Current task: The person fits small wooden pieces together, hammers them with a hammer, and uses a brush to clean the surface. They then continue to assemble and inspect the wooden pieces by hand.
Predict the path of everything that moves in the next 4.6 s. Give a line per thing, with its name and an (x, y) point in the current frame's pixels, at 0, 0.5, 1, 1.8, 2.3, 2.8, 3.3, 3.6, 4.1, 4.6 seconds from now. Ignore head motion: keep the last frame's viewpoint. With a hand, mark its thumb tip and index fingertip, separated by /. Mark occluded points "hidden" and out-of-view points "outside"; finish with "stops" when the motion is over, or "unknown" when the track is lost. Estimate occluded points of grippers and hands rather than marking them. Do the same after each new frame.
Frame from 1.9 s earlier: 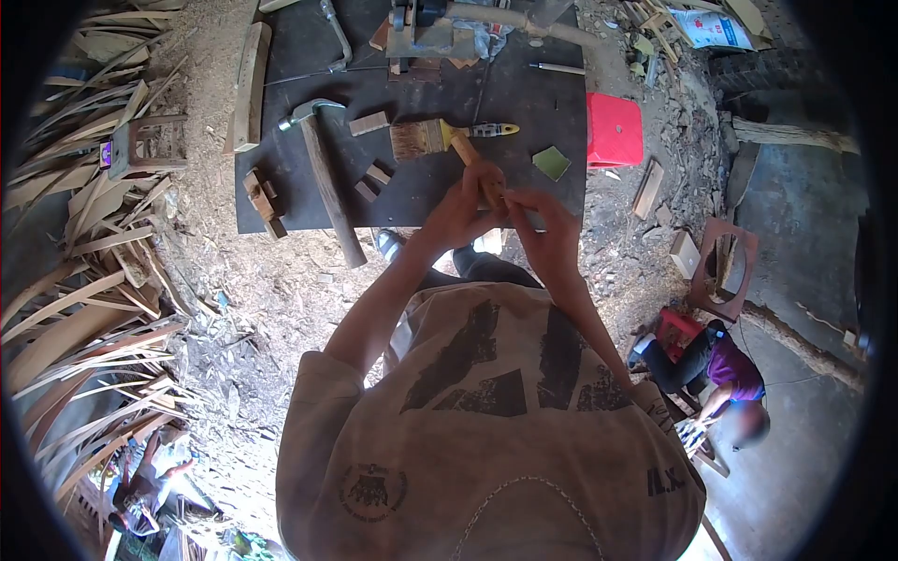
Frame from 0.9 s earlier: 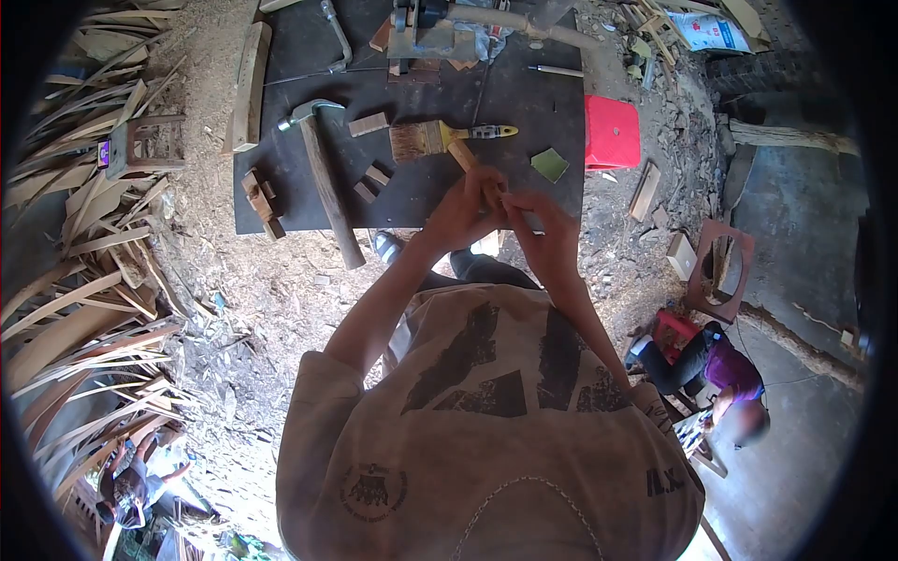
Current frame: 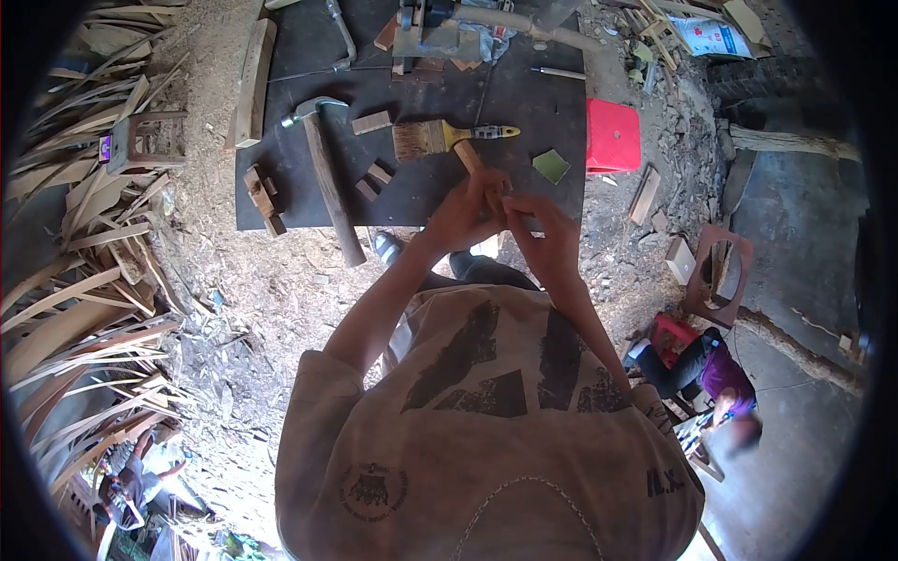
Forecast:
narrow light wooden workpiece: (477, 171) (476, 176) (475, 179) (474, 191) (474, 190) (470, 187) (466, 186) (468, 187) stops
left hand: (504, 219)/(499, 180) (505, 222)/(498, 185) (507, 224)/(494, 189) (510, 219)/(512, 190) (511, 214)/(515, 191) (507, 214)/(512, 188) (508, 214)/(511, 184) (507, 212)/(510, 183) (508, 214)/(508, 186) (507, 216)/(509, 193)
right hand: (513, 213)/(512, 201) (507, 213)/(507, 204) (505, 215)/(504, 205) (502, 216)/(500, 207) (500, 213)/(501, 209) (498, 211)/(500, 207) (494, 212)/(496, 206) (496, 213)/(497, 205) (500, 215)/(498, 203) (505, 216)/(502, 204)

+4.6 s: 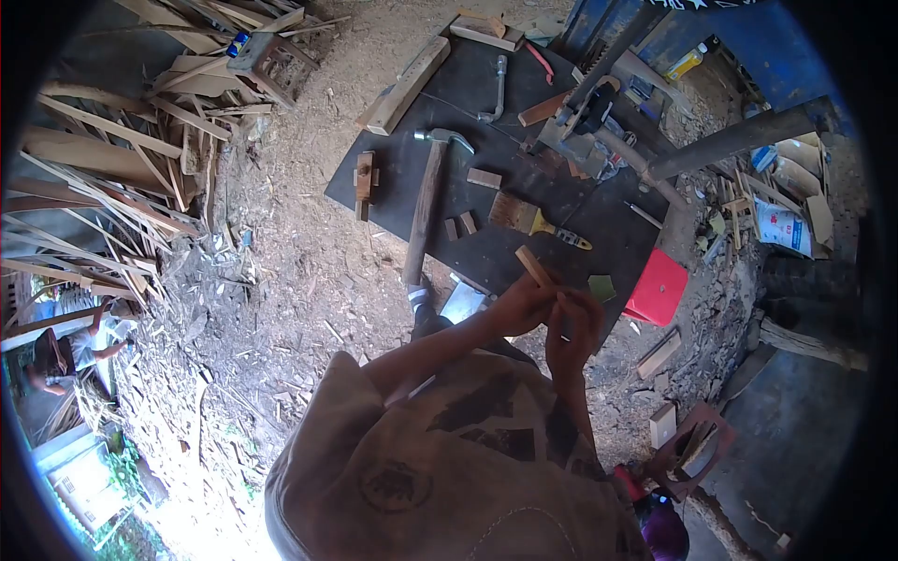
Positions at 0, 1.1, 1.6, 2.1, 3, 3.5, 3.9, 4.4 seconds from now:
claw hammer with wooden handle: (427, 196) (427, 196) (419, 190) (438, 166) (598, 278) (580, 269) (595, 266) (588, 266)
right hand: (557, 307)/(561, 296) (414, 240)/(427, 205) (407, 222)/(434, 176) (428, 232)/(445, 218) (563, 310)/(589, 305) (560, 301)/(581, 294) (568, 296)/(589, 290) (560, 300)/(589, 289)

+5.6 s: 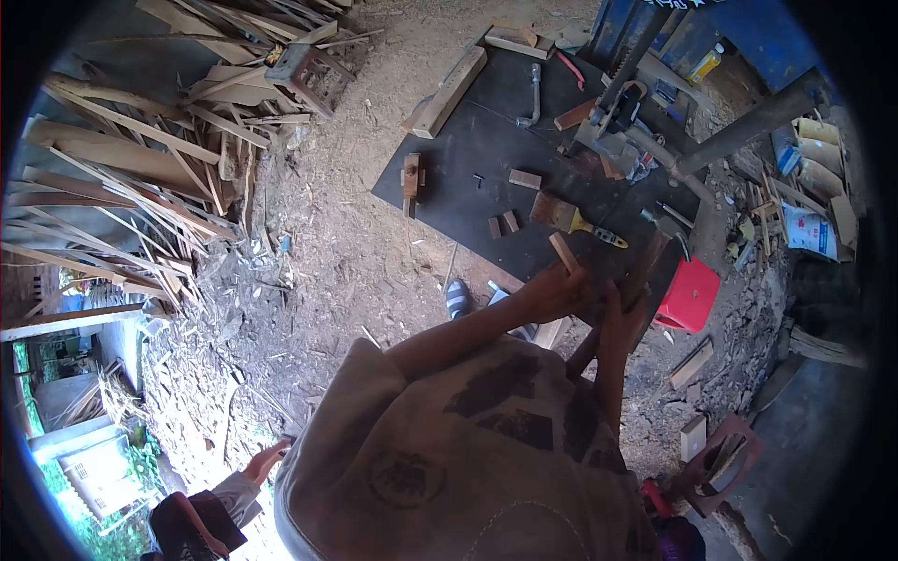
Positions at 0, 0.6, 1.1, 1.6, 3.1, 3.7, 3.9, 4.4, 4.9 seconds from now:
claw hammer with wooden handle: (638, 278) (615, 273) (621, 262) stops
left hand: (584, 302)/(587, 280) (586, 307)/(589, 284) (586, 304)/(587, 277) (584, 308)/(591, 279) (582, 302)/(589, 269) (561, 249)/(592, 279) (567, 252)/(590, 286) (582, 264)/(591, 288) (588, 281)/(593, 285)
right hand: (611, 284)/(623, 282) (597, 278)/(609, 274) (608, 263)/(635, 252) (590, 307)/(605, 280) (588, 298)/(600, 285) (585, 306)/(597, 297) stops

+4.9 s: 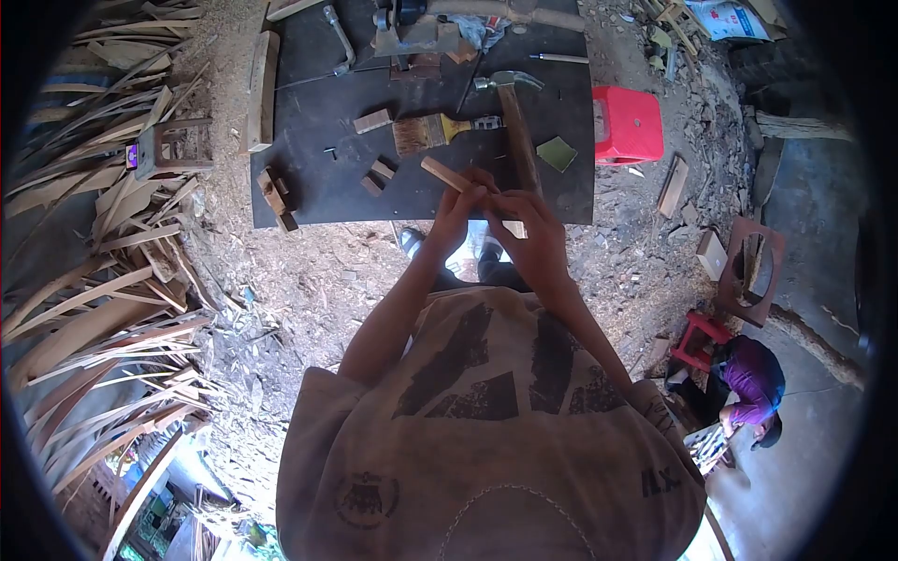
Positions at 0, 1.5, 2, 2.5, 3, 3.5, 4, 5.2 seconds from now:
narrow light wooden workpiece: (460, 184) (462, 194) (474, 205) stops
left hand: (479, 190)/(491, 189) (486, 198)/(442, 152) (492, 208)/(488, 193) (489, 207)/(487, 204) (483, 203)/(483, 189) (488, 218)/(486, 188) (485, 220)/(486, 193) (485, 217)/(487, 198)
right hand: (491, 218)/(499, 202) (501, 161)/(502, 152) (537, 145)/(536, 138) (515, 186)/(512, 175) (508, 196)/(508, 188) (506, 192)/(506, 182) (506, 194)/(505, 184) (502, 198)/(500, 187)

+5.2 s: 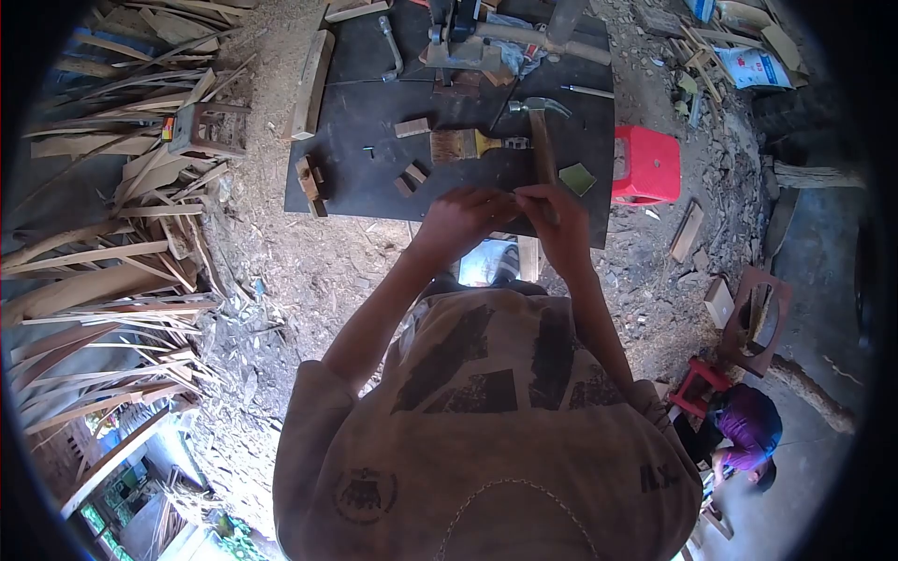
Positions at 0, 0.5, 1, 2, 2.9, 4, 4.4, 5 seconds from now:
narrow light wooden workpiece: (500, 206) (499, 207) (500, 208) (490, 208) (482, 213) stops
right hand: (524, 203)/(524, 193) (524, 207)/(524, 196) (523, 213)/(523, 202) (513, 222)/(510, 205) stops

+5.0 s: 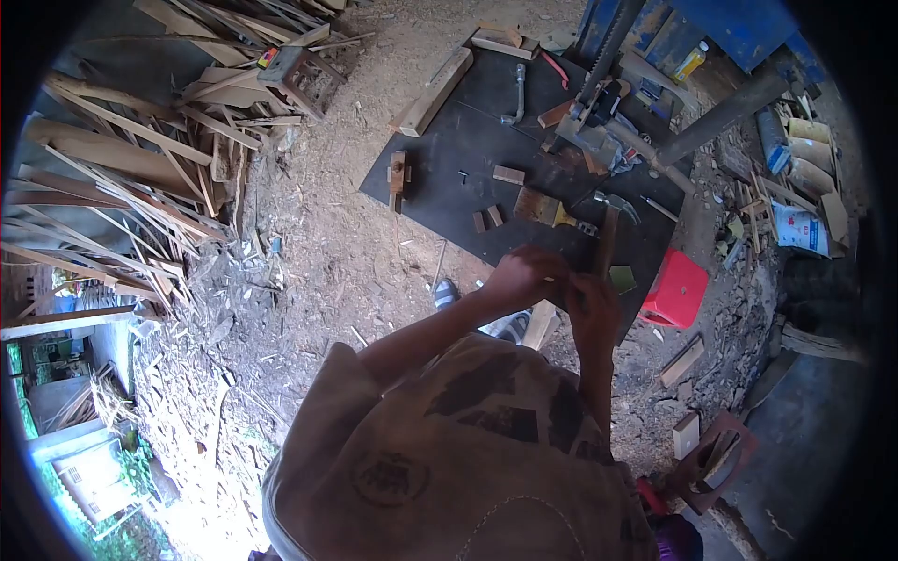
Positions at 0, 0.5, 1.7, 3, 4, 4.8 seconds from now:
claw hammer with wooden handle: (605, 251) (605, 251) (605, 251) (636, 279) (619, 320) (621, 316)
right hand: (571, 290)/(574, 278) (571, 289)/(573, 278) (569, 288)/(574, 276) (622, 283)/(630, 279) (615, 331)/(629, 316) (612, 331)/(626, 317)

